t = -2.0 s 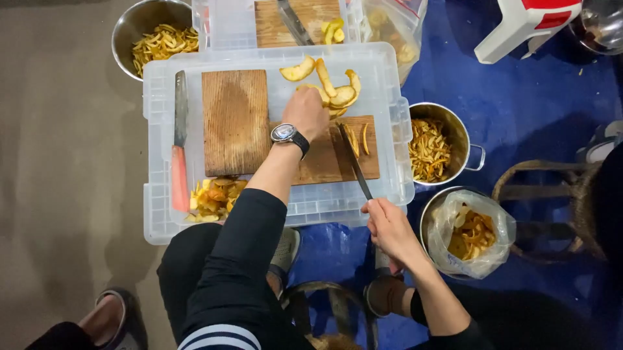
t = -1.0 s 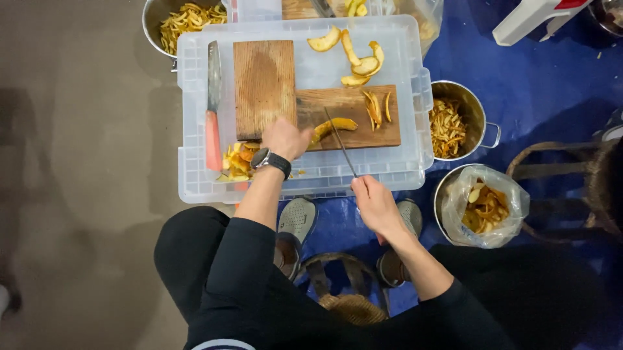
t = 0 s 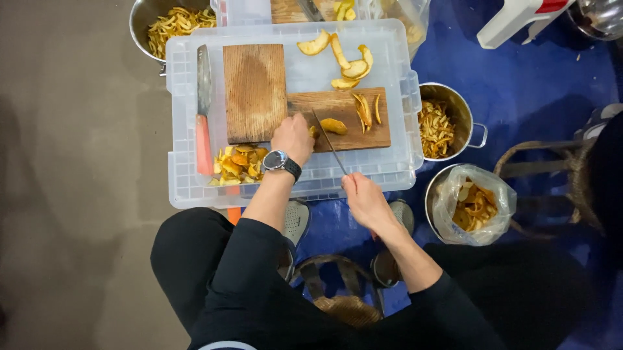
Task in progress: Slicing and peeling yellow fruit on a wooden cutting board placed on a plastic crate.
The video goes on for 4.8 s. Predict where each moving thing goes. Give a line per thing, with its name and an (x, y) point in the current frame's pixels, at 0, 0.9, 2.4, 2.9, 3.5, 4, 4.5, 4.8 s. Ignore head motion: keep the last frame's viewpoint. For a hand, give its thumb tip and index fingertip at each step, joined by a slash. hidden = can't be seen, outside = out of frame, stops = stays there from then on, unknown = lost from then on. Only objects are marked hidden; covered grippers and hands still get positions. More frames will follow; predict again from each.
kitchen knife with dark blade and pink handle: (345, 171) (366, 179) (357, 173) (362, 175) (353, 163) (366, 171) (400, 169) (388, 175)
left hand: (310, 139)/(299, 131) (334, 129)/(328, 134) (328, 130)/(327, 131) (327, 130)/(327, 129) (324, 128)/(326, 127) (331, 133)/(330, 132) (352, 122)/(347, 121) (366, 118)/(348, 117)
right hand: (346, 176)/(343, 187) (367, 185)/(366, 204) (358, 176)/(358, 190) (363, 177)/(360, 192) (353, 164)/(353, 181) (366, 172)/(363, 187) (401, 171)/(393, 182) (394, 178)/(379, 191)

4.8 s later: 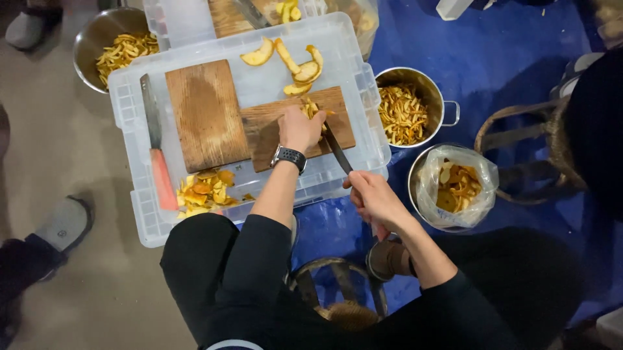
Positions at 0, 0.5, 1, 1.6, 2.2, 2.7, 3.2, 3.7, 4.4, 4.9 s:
kitchen knife with dark blade and pink handle: (349, 171) (448, 152) (441, 143) (426, 151) (328, 182) (327, 181) (350, 181) (343, 179) (333, 187) (336, 184)
bunch of thin peel strips: (314, 113) (415, 72) hidden hidden hidden hidden hidden hidden hidden hidden
long orange peel piece: (286, 56) (286, 56) (286, 56) (318, 71) (294, 131) (296, 123) (302, 117) (300, 132) stops
left hand: (323, 114)/(306, 116) (418, 76)/(409, 75) (344, 85)/(345, 67) (299, 79)/(301, 73) (268, 137)/(266, 133) (283, 146)/(278, 143) (294, 123)/(296, 118) (301, 137)/(297, 134) (287, 134)/(293, 131) (289, 132)/(291, 129)
right hand: (354, 173)/(342, 188) (447, 151)/(430, 160) (436, 149)/(432, 171) (422, 153)/(420, 170) (330, 187)/(336, 208) (326, 184)/(333, 202) (353, 185)/(345, 198) (343, 184)/(348, 206) (332, 191)/(338, 206) (333, 191)/(341, 206)

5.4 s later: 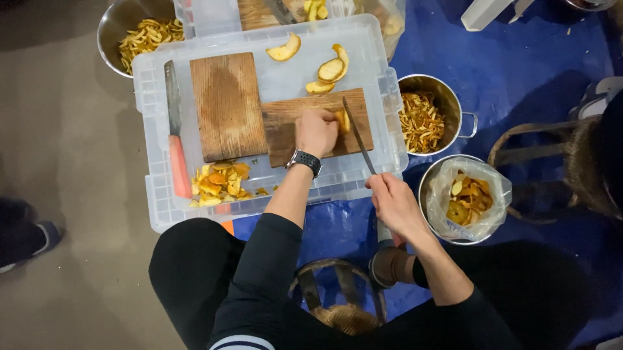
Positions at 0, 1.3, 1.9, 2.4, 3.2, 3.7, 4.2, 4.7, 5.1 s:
kitchen knife with dark blade and pink handle: (373, 172) (358, 176) (342, 186) (333, 162) (366, 197) (369, 200) (360, 180) (359, 177) (359, 174)
long orange peel piece: (342, 121) (354, 114) stops
oval yellow peel piece: (330, 70) (322, 125) (319, 124) (318, 121) (325, 125) stops
left hand: (334, 119)/(336, 115) (313, 131)/(305, 135) (312, 129)/(308, 132) (308, 127)/(306, 127) (307, 135)/(297, 126) (309, 127)/(311, 115) (335, 141)/(321, 127) (323, 130)/(316, 125) (327, 129)/(319, 124)
right hand: (373, 179)/(365, 194) (359, 182)/(356, 199) (337, 189)/(340, 205) (331, 165)/(335, 180) (367, 202)/(364, 220) (369, 207)/(365, 224) (361, 185)/(359, 206) (358, 181)/(360, 203) (359, 179)/(359, 201)

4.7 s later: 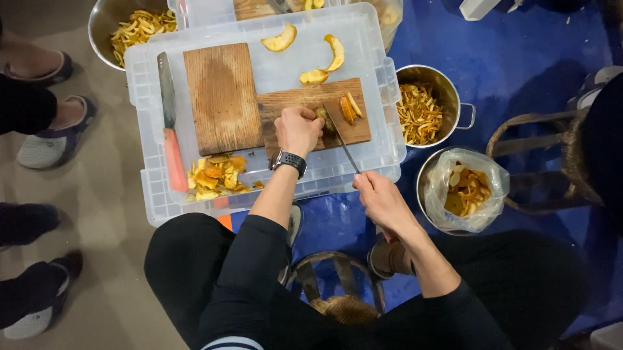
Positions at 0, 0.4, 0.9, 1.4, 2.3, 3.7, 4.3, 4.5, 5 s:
kitchen knife with dark blade and pink handle: (357, 171) (357, 169) (357, 172) (349, 158) (348, 159) (349, 170) (343, 157) (351, 172) (365, 162)
oval yellow peel piece: (324, 120) (325, 120) (325, 120) (325, 119) (324, 117) (328, 118) (328, 119) (329, 117) (342, 114)
right hand: (356, 176)/(359, 198) (357, 174)/(358, 196) (355, 177)/(359, 195) (346, 161)/(351, 179) (347, 164)/(346, 181) (348, 173)/(350, 195) (343, 160)/(343, 180) (351, 178)/(354, 198) (365, 167)/(357, 183)

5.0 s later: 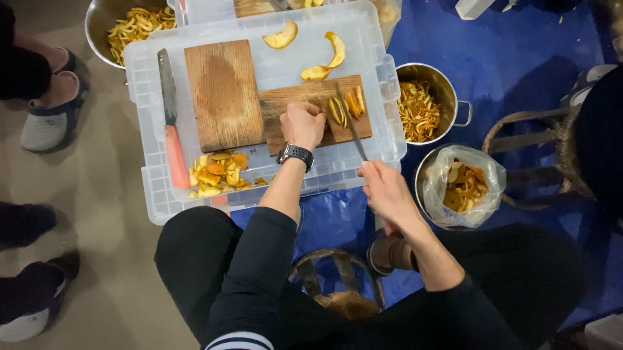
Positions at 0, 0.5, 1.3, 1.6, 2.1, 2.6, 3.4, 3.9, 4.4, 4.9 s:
kitchen knife with dark blade and pink handle: (365, 159) (382, 161) (383, 71) (383, 66) (377, 57) (349, 94) (322, 157) (361, 195) (340, 170) (344, 174)
curved yellow peel piece: (337, 50) (337, 50) (326, 85) (304, 121) (301, 111) (298, 113) (299, 112) (304, 120) (301, 130) (304, 128)
left hand: (320, 116)/(318, 110) (319, 82)/(317, 72) (317, 89)/(317, 78) (292, 129)/(295, 117) (287, 121)/(287, 115) (281, 119)/(286, 115) (274, 120)/(285, 119) (296, 112)/(300, 105) (299, 128)/(290, 123) (300, 125)/(291, 122)
right hand: (365, 164)/(357, 180) (379, 166)/(376, 180) (372, 96)/(383, 91) (367, 92)/(387, 89) (371, 86)/(381, 80) (339, 97)/(356, 105) (324, 157)/(323, 173) (369, 200)/(361, 217) (345, 174)/(339, 192) (348, 179)/(343, 197)

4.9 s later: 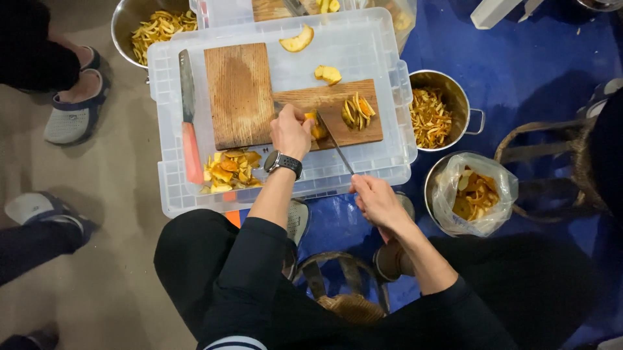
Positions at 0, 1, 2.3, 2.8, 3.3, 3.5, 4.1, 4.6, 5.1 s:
kitchen knife with dark blade and pink handle: (351, 172) (350, 178) (342, 172) (332, 155) (348, 164) (342, 172) (340, 167) (360, 167) (395, 160)
left hand: (311, 122)/(302, 120) (312, 123)/(305, 121) (308, 121)/(304, 120) (307, 122)/(304, 120) (306, 120)/(305, 119) (305, 120)/(304, 118) (305, 120)/(305, 118) (306, 119)/(307, 117) (341, 84)/(331, 74)
right hand: (356, 177)/(350, 195) (350, 179)/(350, 199) (342, 172)/(342, 190) (332, 158)/(336, 174) (348, 165)/(346, 182) (340, 173)/(345, 192) (339, 167)/(342, 184) (362, 173)/(357, 193) (399, 166)/(389, 180)

